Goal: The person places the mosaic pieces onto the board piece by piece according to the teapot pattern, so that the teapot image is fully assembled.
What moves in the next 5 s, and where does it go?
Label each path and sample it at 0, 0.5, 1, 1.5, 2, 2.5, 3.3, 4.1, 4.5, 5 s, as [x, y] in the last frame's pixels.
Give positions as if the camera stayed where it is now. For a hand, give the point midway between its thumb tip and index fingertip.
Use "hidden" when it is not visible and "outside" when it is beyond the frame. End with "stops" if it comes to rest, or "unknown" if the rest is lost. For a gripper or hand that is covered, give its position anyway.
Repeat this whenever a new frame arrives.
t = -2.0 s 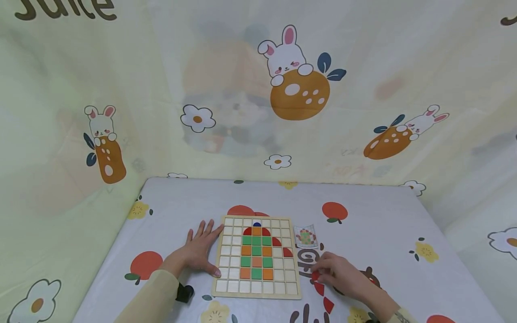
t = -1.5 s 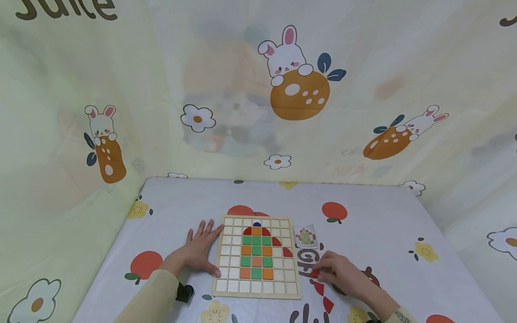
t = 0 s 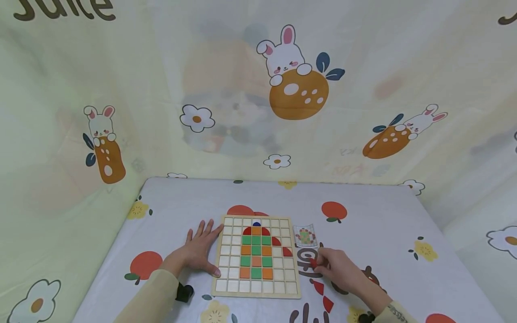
red quarter-circle mosaic piece: [313, 264] [313, 264] [307, 265] [300, 261] [291, 263] [284, 262] stops
right hand: [322, 265] [316, 262] [310, 263] [303, 261] [294, 264] [297, 262] [293, 261] [294, 259] [299, 262] [297, 262]

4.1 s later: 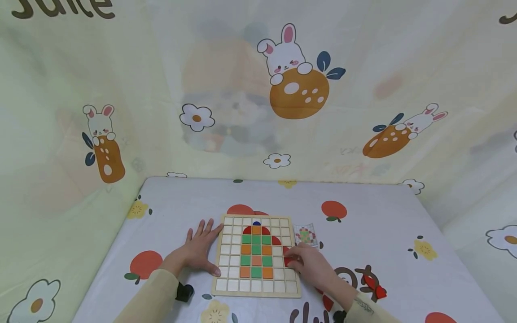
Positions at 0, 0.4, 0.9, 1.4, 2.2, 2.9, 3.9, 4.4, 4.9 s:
red quarter-circle mosaic piece: [319, 291] [319, 291] [319, 291] [319, 291] [318, 286] [321, 280] [314, 275] [285, 274] [280, 273]
right hand: [294, 258] [299, 261] [297, 261] [309, 262] [322, 282] [325, 277] [318, 276] [292, 275] [286, 274]

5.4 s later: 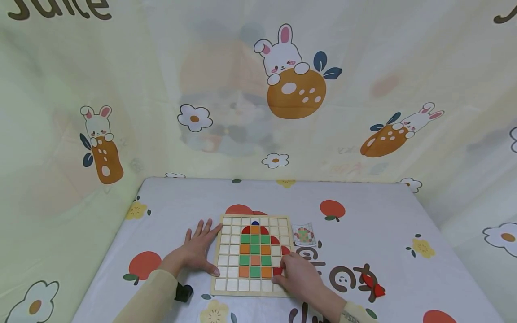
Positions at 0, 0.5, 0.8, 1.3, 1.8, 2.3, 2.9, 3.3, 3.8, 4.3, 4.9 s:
red quarter-circle mosaic piece: [326, 302] [326, 302] [326, 302] [326, 302] [326, 302] [326, 302] [325, 300] [322, 287] [292, 266] [262, 253] [237, 247]
right hand: [284, 272] [286, 271] [287, 270] [310, 263] [328, 281] [328, 298] [328, 296] [326, 285] [299, 264] [270, 250] [248, 246]

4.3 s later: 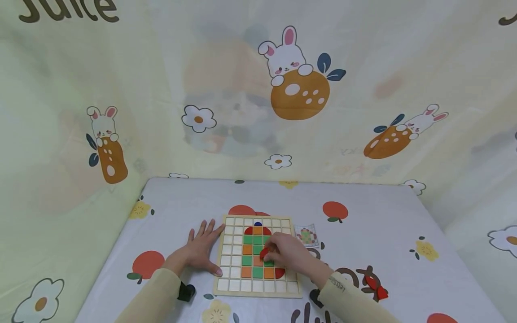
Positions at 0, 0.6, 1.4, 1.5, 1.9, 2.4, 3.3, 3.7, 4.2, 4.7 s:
red quarter-circle mosaic piece: [264, 254] [240, 247] [227, 250] stops
right hand: [273, 251] [250, 246] [237, 250] [237, 250] [238, 249] [243, 241] [335, 245] [365, 257] [372, 276] [370, 278]

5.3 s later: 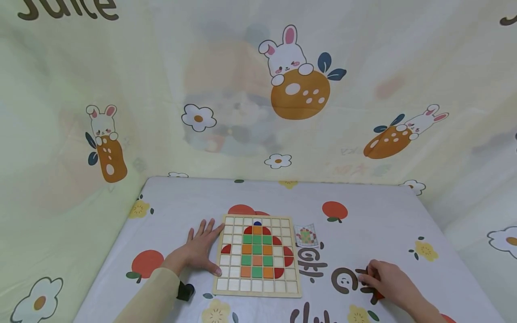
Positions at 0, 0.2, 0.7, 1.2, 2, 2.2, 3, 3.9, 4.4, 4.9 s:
red quarter-circle mosaic piece: [368, 275] [367, 279] [359, 276] [360, 278] [340, 267] [320, 259] [255, 246] [237, 248] stops
right hand: [367, 275] [368, 275] [361, 274] [361, 274] [342, 265] [325, 260] [263, 246] [246, 248] stops

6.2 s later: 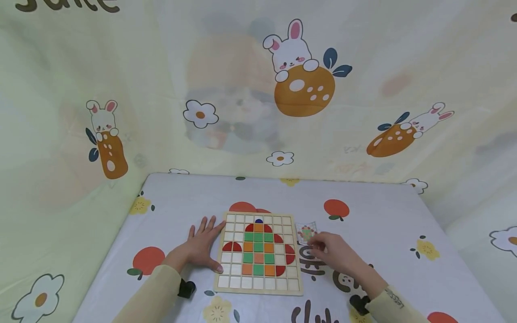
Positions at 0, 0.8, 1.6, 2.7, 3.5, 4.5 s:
red quarter-circle mosaic piece: hidden [381, 292] [380, 291] [353, 276] [285, 254] [237, 255]
right hand: [316, 247] [378, 275] [379, 286] [357, 274] [293, 254] [248, 257]

